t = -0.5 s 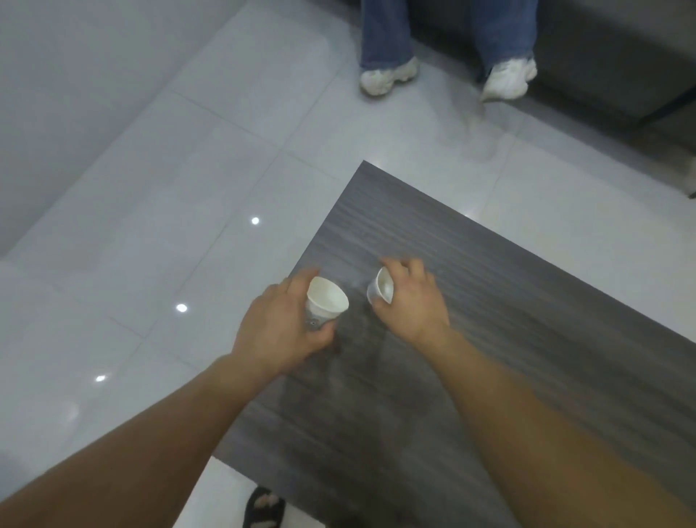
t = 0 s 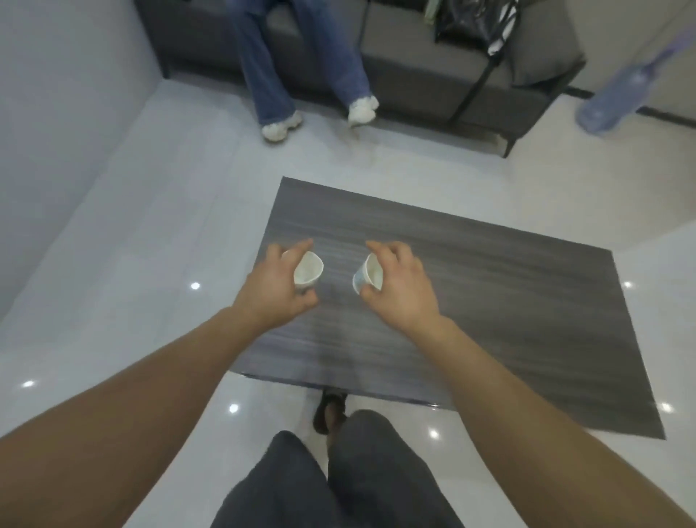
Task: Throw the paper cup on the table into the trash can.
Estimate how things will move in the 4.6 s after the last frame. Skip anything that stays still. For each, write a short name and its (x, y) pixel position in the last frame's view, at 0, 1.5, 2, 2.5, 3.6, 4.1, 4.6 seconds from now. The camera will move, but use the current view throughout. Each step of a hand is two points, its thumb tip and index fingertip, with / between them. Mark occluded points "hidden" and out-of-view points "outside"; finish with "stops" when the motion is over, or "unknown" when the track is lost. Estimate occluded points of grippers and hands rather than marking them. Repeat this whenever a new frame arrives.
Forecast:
white paper cup: (308, 271) outside outside hidden outside outside outside
white paper cup: (369, 275) outside outside hidden outside outside outside
left hand: (315, 291)/(308, 240) outside outside unknown
right hand: (365, 283)/(370, 242) outside outside unknown

